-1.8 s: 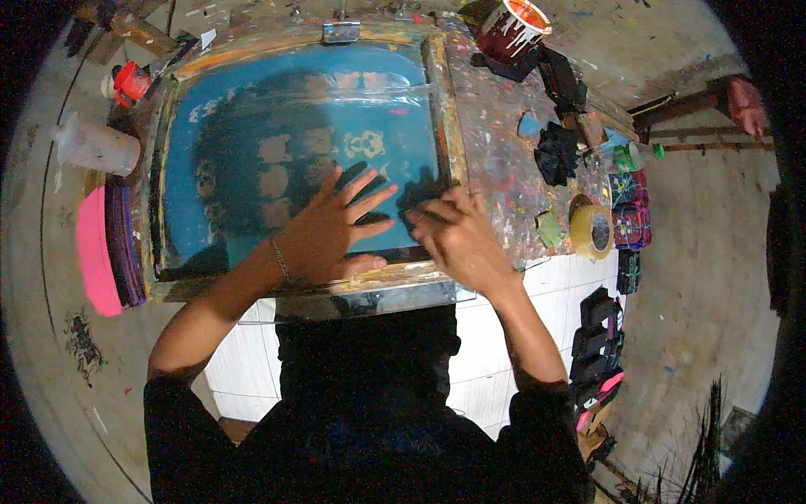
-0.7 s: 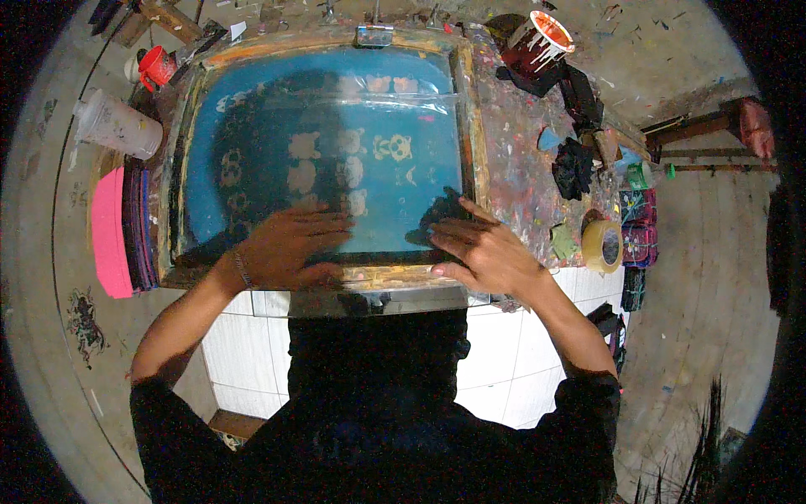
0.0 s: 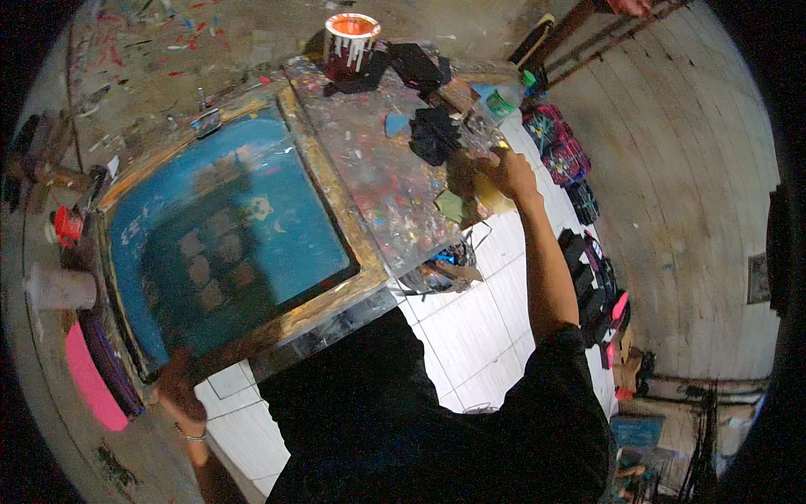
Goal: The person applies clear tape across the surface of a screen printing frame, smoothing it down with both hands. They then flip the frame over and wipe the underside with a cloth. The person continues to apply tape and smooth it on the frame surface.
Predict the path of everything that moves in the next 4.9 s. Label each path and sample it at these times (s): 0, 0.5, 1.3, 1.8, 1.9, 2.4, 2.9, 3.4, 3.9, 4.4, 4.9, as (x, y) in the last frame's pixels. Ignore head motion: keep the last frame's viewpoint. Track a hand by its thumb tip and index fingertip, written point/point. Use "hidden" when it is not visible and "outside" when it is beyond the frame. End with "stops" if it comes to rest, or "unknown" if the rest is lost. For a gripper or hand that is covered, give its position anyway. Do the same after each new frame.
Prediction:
roll of clear yellowish tape: (495, 186) (503, 206) (389, 376) (401, 377) (406, 371) (467, 377) (465, 370) (506, 176) (499, 181) stops
strip of clear tape: hidden hidden hidden (279, 387) (272, 395) hidden hidden hidden hidden hidden (285, 316)
left hand: (185, 374)/(189, 358) (357, 402)/(343, 369) (372, 373)/(370, 367) (189, 402)/(167, 382) (168, 409)/(135, 383) unknown
right hand: (482, 164)/(497, 154) (512, 203)/(508, 203) (391, 409)/(396, 331) (402, 392)/(387, 378) (407, 396)/(396, 382) (451, 441)/(436, 434) (446, 399)/(444, 390) (489, 183)/(488, 171) (483, 217)/(493, 178) (446, 416)/(426, 389) (369, 269)/(375, 260)

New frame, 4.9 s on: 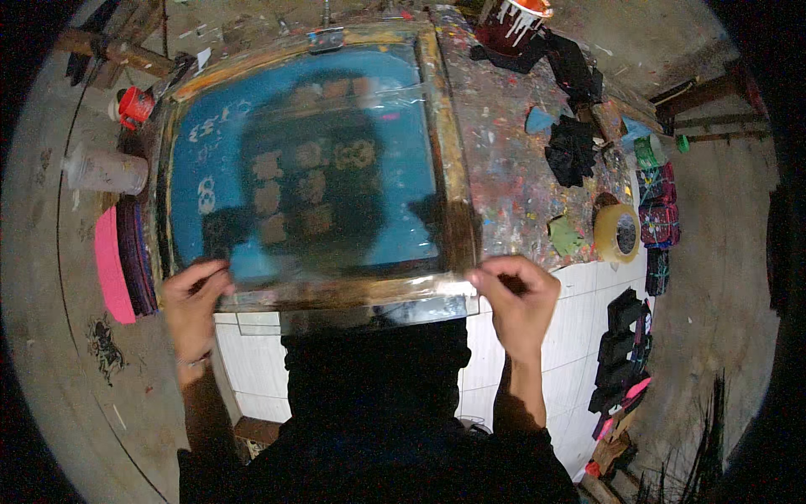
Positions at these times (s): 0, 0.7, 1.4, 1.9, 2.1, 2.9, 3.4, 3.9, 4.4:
strip of clear tape: (350, 289) (345, 259) (350, 254) stops
left hand: (217, 278)/(217, 267) (269, 262)/(267, 256) (280, 270)/(289, 268) (280, 270)/(288, 268) (277, 272)/(283, 269) (319, 274)/(318, 267) (344, 283)/(334, 279) (342, 285)/(328, 284) (326, 272)/(327, 270)
right hand: (467, 279)/(476, 271) (452, 252)/(449, 247) (456, 257)/(454, 249) (455, 259)/(453, 250) (454, 259)/(455, 248) (433, 245)/(433, 239) (423, 267)/(416, 261) (421, 281)/(414, 277) (435, 264)/(418, 265)

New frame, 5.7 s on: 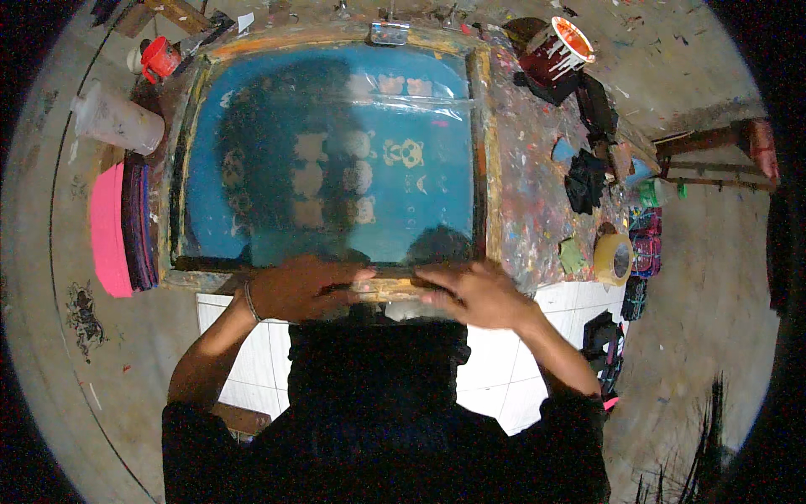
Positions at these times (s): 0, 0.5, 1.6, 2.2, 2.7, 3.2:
wooden screen printing frame with blue mesh: (327, 159) (332, 159) (371, 67) (335, 143) (330, 148) (337, 115)
left hand: (355, 297)/(371, 274) (340, 314)/(350, 279) (217, 198)/(159, 119) (300, 290)/(274, 258) (297, 290)/(276, 271) (182, 236)/(149, 185)
right hand: (433, 302)/(426, 278) (424, 313)/(417, 279) (558, 218)/(665, 158) (538, 268)/(558, 253) (576, 193)/(596, 178) (595, 184)/(600, 188)

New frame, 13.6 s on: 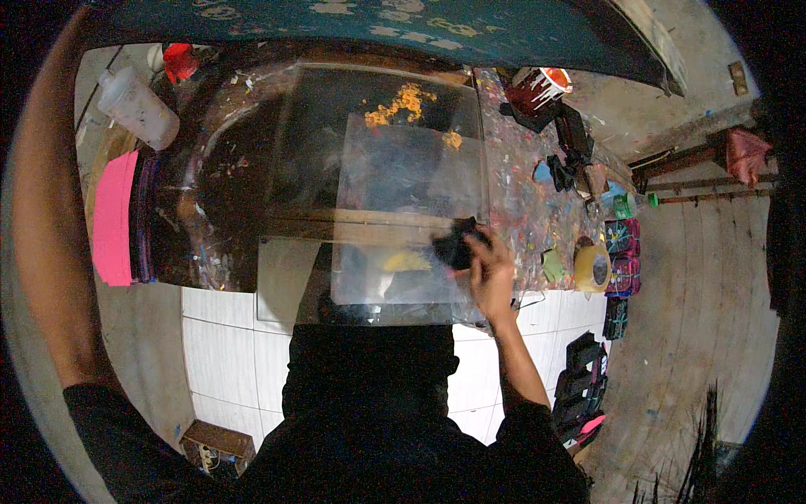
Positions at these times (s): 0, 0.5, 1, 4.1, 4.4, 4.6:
wooden screen printing frame with blue mesh: hidden hidden (399, 7) hidden outside outside
crumpled black wiping cloth: (461, 243) (393, 287) (391, 272) (559, 159) stops
right hand: (470, 256)/(474, 233) (373, 322)/(391, 267) (369, 306)/(383, 251) (526, 231)/(537, 209) (538, 216)/(549, 198) (531, 179)/(541, 169)

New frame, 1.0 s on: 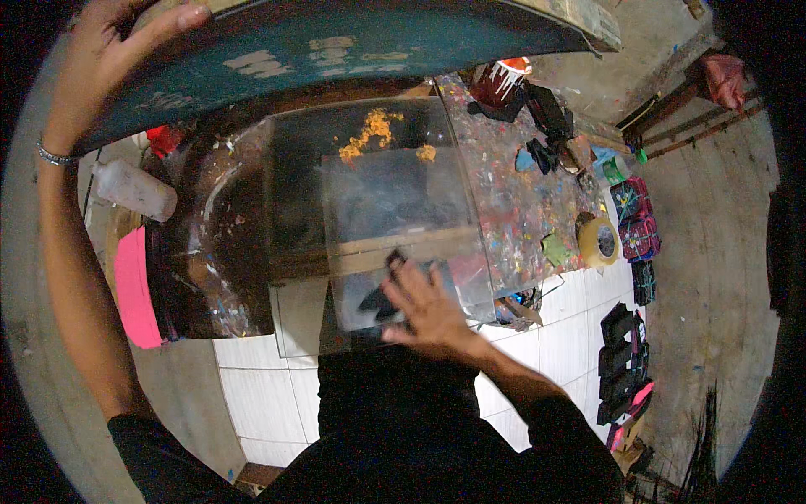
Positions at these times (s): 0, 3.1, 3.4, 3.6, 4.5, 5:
wooden screen printing frame with blue mesh: (321, 53) hidden (326, 31) (351, 32) (355, 40) hidden
crumpled black wiping cloth: (393, 292) (537, 140) stops
right hand: (380, 328)/(382, 274) (518, 221)/(524, 196) (529, 203)/(536, 182) (516, 167)/(523, 155) (523, 162)/(522, 162) (534, 170)/(538, 165)

